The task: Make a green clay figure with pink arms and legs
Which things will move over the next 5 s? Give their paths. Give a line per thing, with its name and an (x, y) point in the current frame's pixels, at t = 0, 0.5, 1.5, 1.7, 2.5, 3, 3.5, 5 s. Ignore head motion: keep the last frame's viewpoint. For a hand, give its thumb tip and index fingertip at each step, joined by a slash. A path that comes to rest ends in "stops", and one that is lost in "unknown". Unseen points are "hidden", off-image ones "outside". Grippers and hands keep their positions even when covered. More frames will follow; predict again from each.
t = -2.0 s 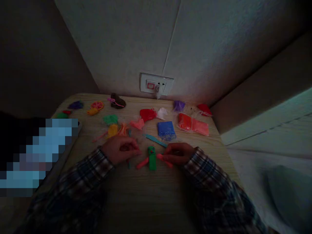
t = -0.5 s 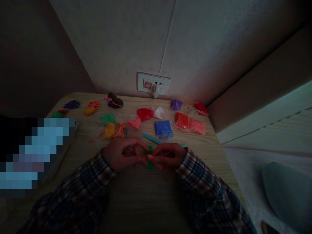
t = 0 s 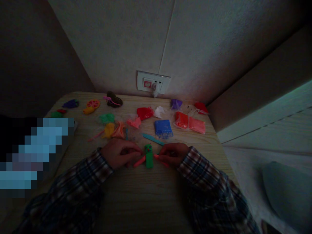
green clay figure: (149, 157) (149, 157) (149, 157) (149, 157) (149, 151) (149, 146) (150, 143) (143, 146)
pink clay arm: (139, 162) (140, 162) (142, 160) (143, 159) (143, 154) (141, 149) (140, 145) hidden
pink clay arm: (161, 160) (160, 159) (158, 159) (158, 158) (158, 153) (160, 148) (162, 144) (159, 146)
left hand: (140, 154)/(141, 157) (144, 158)/(142, 159) (147, 161)/(142, 159) (147, 160)/(142, 159) (145, 156)/(142, 154) (142, 148)/(141, 145) (142, 147)/(141, 142) unknown
right hand: (153, 157)/(160, 162) (151, 158)/(160, 161) (150, 158)/(159, 162) (150, 159)/(160, 161) (152, 153)/(157, 154) (154, 148)/(158, 147) (158, 144)/(155, 143) (152, 147)/(153, 147)

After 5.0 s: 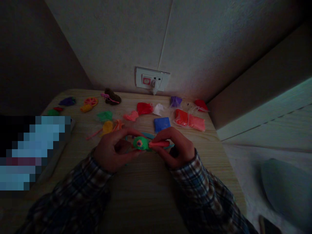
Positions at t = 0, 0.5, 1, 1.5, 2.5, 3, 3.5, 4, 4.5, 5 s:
green clay figure: (142, 144) (142, 142) (142, 141) (140, 140) (143, 144) (140, 140) (140, 138) (143, 142) (142, 139) (144, 141)
pink clay arm: hidden (135, 148) (133, 150) (130, 152) (131, 156) (131, 151) hidden hidden hidden hidden
pink clay arm: (159, 144) (159, 147) (156, 142) (154, 140) (155, 144) (154, 141) (155, 138) (156, 146) stops
right hand: (152, 145)/(153, 145) (151, 146)/(151, 147) (150, 146)/(148, 139) (154, 142)/(150, 138) (152, 145)/(148, 142) (153, 143)/(149, 138) (153, 143)/(152, 136) (152, 147)/(146, 142) (152, 147)/(148, 141) (152, 146)/(147, 145)

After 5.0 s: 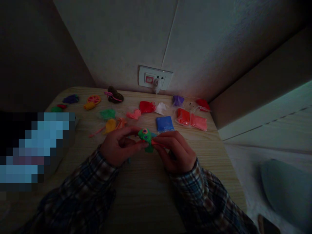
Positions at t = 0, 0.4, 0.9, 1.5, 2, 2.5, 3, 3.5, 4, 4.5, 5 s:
green clay figure: (147, 139) (147, 137) (155, 134) (154, 135) (144, 131) (145, 133) (146, 133) (149, 132) (152, 130) (154, 133) (152, 133)
pink clay arm: hidden hidden (144, 140) (141, 138) (134, 135) (135, 138) (136, 138) (137, 137) (140, 135) stops
pink clay arm: (158, 143) (159, 142) (165, 136) (164, 140) (158, 137) (159, 137) (160, 137) (162, 140) (164, 134) (163, 140) (162, 139)
left hand: (145, 146)/(145, 135) (146, 147)/(146, 136) (149, 146)/(145, 137) (146, 143)/(146, 135) (145, 141)/(144, 132) (148, 141)/(144, 137) (147, 143)/(144, 135) (148, 144)/(146, 134) (146, 137)/(145, 133) stops
right hand: (155, 143)/(151, 142) (146, 148)/(150, 135) (154, 141)/(154, 133) (152, 140)/(156, 137) (164, 136)/(159, 128) (157, 139)/(155, 137) (158, 139)/(156, 137) (147, 147)/(151, 131) (152, 140)/(154, 132) (149, 141)/(152, 135) (149, 142)/(151, 135)

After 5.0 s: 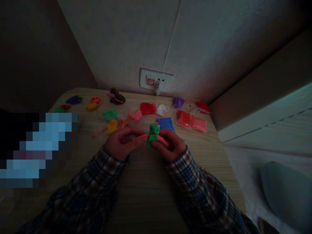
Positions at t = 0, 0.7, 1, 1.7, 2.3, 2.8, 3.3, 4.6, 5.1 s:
green clay figure: (153, 134) (153, 135) (154, 134) (157, 132) (149, 135) (146, 143) (158, 146) (159, 155) (156, 142)
pink clay arm: (140, 138) (141, 139) (141, 138) (145, 135) (138, 138) (138, 141) (138, 144) (146, 165) (141, 135)
pink clay arm: (163, 140) (162, 140) (162, 139) (165, 137) (163, 139) (164, 147) (160, 136) (159, 136) (160, 147)
left hand: (147, 137)/(145, 135) (146, 141)/(149, 138) (146, 141)/(150, 137) (146, 141)/(145, 131) (148, 146)/(147, 136) (149, 149)/(150, 139) (146, 146)/(148, 137) unknown
right hand: (150, 143)/(152, 136) (150, 142)/(152, 139) (152, 140)/(152, 137) (154, 137)/(154, 136) (155, 140)/(156, 136) (152, 149)/(157, 138) (154, 148)/(155, 132) (169, 144)/(158, 140) (151, 149)/(152, 127)

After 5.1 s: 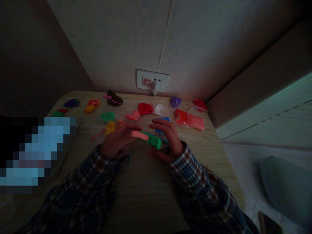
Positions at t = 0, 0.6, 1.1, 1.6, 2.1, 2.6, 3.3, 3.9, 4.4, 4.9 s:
green clay figure: (155, 142) (156, 142) (146, 130) (146, 137) (146, 140) (146, 139) (152, 135) (152, 137) stops
pink clay arm: (158, 146) (160, 157) (156, 137) (159, 141) (160, 143) (160, 142) (161, 140) (160, 143) stops
left hand: (138, 134)/(141, 131) (149, 148)/(153, 145) (146, 138)/(151, 136) (147, 141)/(149, 136) (148, 145)/(147, 137) (148, 144)/(146, 138) (147, 144)/(146, 131) (147, 140)/(144, 137) (145, 140)/(144, 138) (146, 141)/(143, 140)
right hand: (149, 149)/(150, 127) (160, 141)/(150, 136) (155, 139)/(157, 132) (153, 140)/(154, 138) (154, 143)/(151, 141) (155, 142)/(151, 140) (147, 145)/(150, 136) (146, 147)/(152, 140) stops

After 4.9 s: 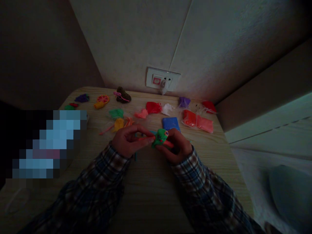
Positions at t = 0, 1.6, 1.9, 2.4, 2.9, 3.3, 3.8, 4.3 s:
green clay figure: (160, 137) (155, 133) (154, 132) (154, 132) (159, 128) (163, 126) (166, 127) (165, 128)
pink clay arm: (149, 138) hidden hidden (143, 143) (149, 134) (152, 130) stops
pink clay arm: (169, 144) (168, 139) (168, 136) (169, 137) (171, 133) (174, 130) (173, 135) (173, 136)
right hand: (153, 147)/(160, 141) (163, 142)/(163, 136) (171, 140)/(169, 137) (174, 140)/(174, 140) (160, 140)/(168, 127) stops

